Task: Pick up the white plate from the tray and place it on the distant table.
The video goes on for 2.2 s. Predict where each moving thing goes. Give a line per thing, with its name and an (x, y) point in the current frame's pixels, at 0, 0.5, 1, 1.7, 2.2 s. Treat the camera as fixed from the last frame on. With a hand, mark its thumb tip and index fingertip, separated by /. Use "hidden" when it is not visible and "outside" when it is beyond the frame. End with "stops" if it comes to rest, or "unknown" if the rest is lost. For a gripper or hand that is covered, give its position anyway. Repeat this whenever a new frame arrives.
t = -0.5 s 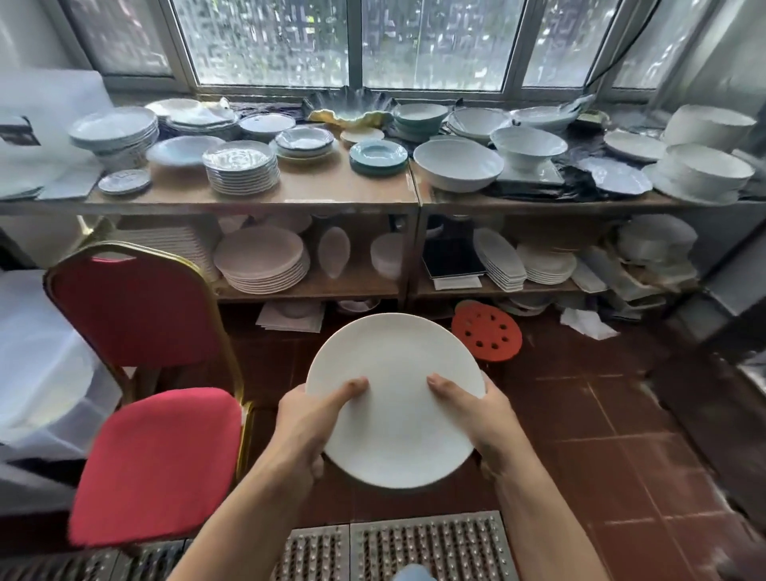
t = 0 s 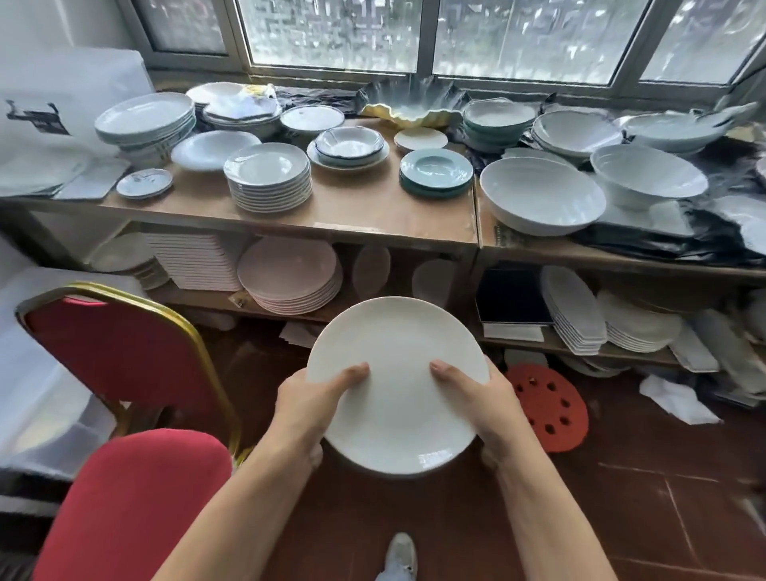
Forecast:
round white plate: (397, 385) (396, 262) (372, 189) (369, 179) (367, 182)
left hand: (366, 368)/(352, 364) (372, 244)/(362, 249) (356, 178)/(347, 187) (357, 165)/(348, 184) (355, 175)/(346, 186)
right hand: (433, 363)/(444, 347) (418, 240)/(426, 237) (390, 175)/(398, 178) (382, 172)/(389, 171) (380, 173)/(386, 172)

